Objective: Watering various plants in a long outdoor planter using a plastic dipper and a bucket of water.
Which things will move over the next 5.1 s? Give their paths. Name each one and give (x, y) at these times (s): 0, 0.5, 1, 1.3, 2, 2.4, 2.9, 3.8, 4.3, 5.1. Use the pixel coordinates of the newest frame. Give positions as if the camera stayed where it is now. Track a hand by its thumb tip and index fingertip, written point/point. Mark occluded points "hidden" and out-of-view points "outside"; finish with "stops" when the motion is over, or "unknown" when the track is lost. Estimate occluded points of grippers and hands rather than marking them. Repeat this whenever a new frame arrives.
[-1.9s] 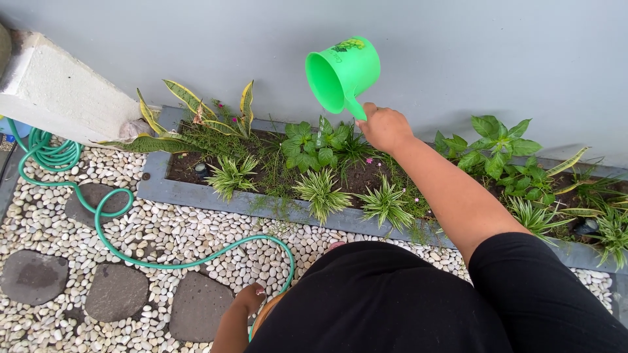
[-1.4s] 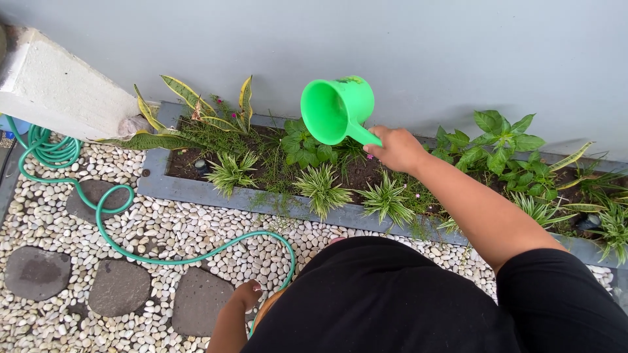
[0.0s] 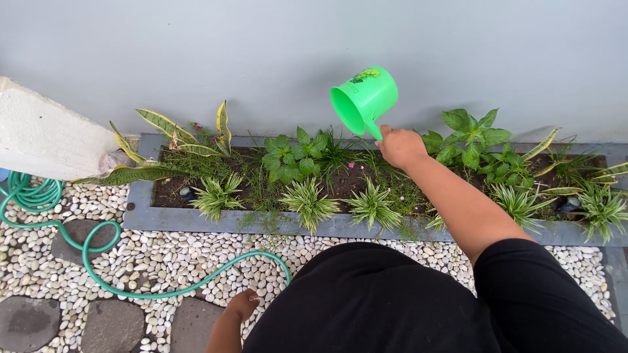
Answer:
green plastic dipper: (364, 100) (381, 89) (418, 96) (428, 105) (417, 157) (461, 152) (474, 159) (538, 110) (567, 95) (583, 152)
left hand: (257, 299)/(256, 296) (256, 300)/(256, 297) (258, 293)/(258, 289) (260, 285)/(260, 282) (259, 256)/(259, 253) (274, 263)/(272, 261) (296, 269)/(293, 266) (329, 300)/(322, 295) (344, 311)/(339, 308) (348, 285)/(344, 281)
right hand: (379, 143)/(387, 135) (392, 128)/(403, 116) (423, 145)/(434, 139) (433, 146)/(445, 134) (438, 210)/(445, 201) (480, 198)/(479, 194) (495, 210)/(500, 202) (545, 159)/(554, 153) (577, 144)/(581, 134) (616, 210)/(622, 197)

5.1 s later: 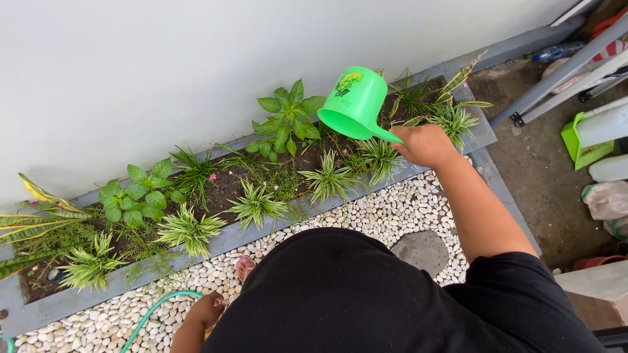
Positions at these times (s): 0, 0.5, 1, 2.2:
green plastic dipper: (353, 103) (387, 92) (406, 55) (442, 102)
left hand: (223, 303)/(223, 299) (229, 304)/(227, 298) (237, 326)/(232, 318) (232, 300)/(229, 296)
right hand: (395, 146)/(396, 132) (413, 131)/(416, 122) (419, 105)/(428, 98) (456, 150)/(464, 145)

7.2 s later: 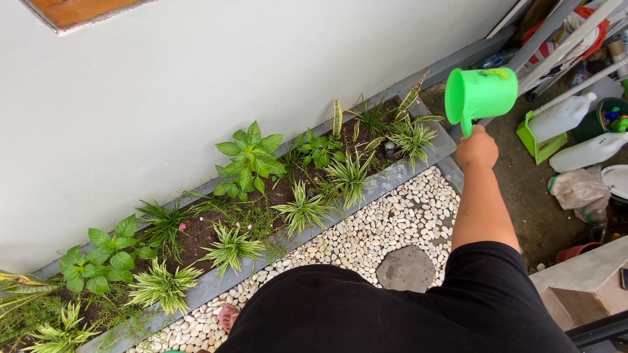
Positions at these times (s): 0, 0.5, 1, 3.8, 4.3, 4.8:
green plastic dipper: (480, 95) (461, 77) (360, 106) outside (317, 174) (452, 95)
right hand: (463, 140)/(474, 137) (448, 130)/(457, 124) (373, 139)/(376, 136) outside (343, 201)/(343, 198) (460, 115)/(459, 117)

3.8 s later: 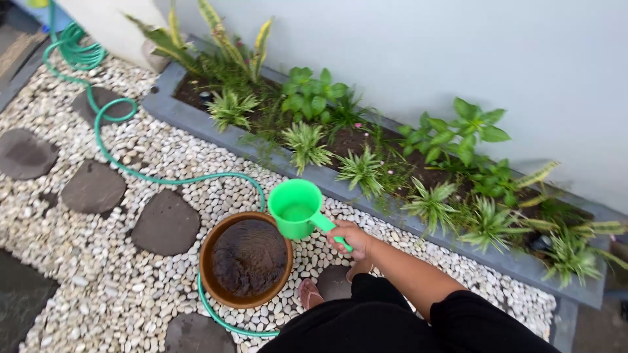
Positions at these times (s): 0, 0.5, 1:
green plastic dipper: (296, 208) (549, 186) outside
right hand: (328, 235)/(327, 229) (545, 224)/(545, 223) outside

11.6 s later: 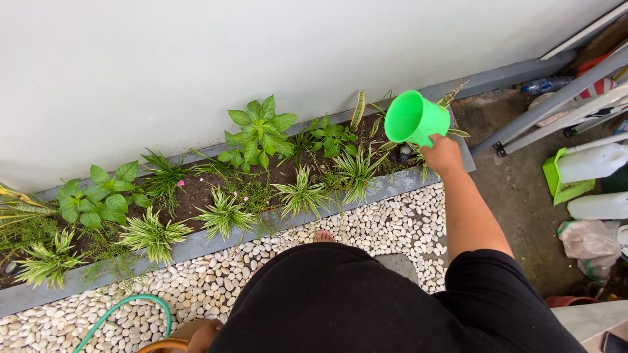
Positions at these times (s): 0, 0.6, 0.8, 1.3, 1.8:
green plastic dipper: (417, 120) (421, 134) (408, 140) (403, 152) (395, 148)
left hand: (220, 333)/(222, 334) (208, 332)/(211, 333) (208, 327)/(206, 332) (204, 327)/(203, 333) (211, 330)/(210, 334)
right hand: (423, 147)/(432, 136) (434, 167)/(434, 161) (422, 179)/(430, 170) (414, 187)/(424, 172) (413, 184)/(418, 172)

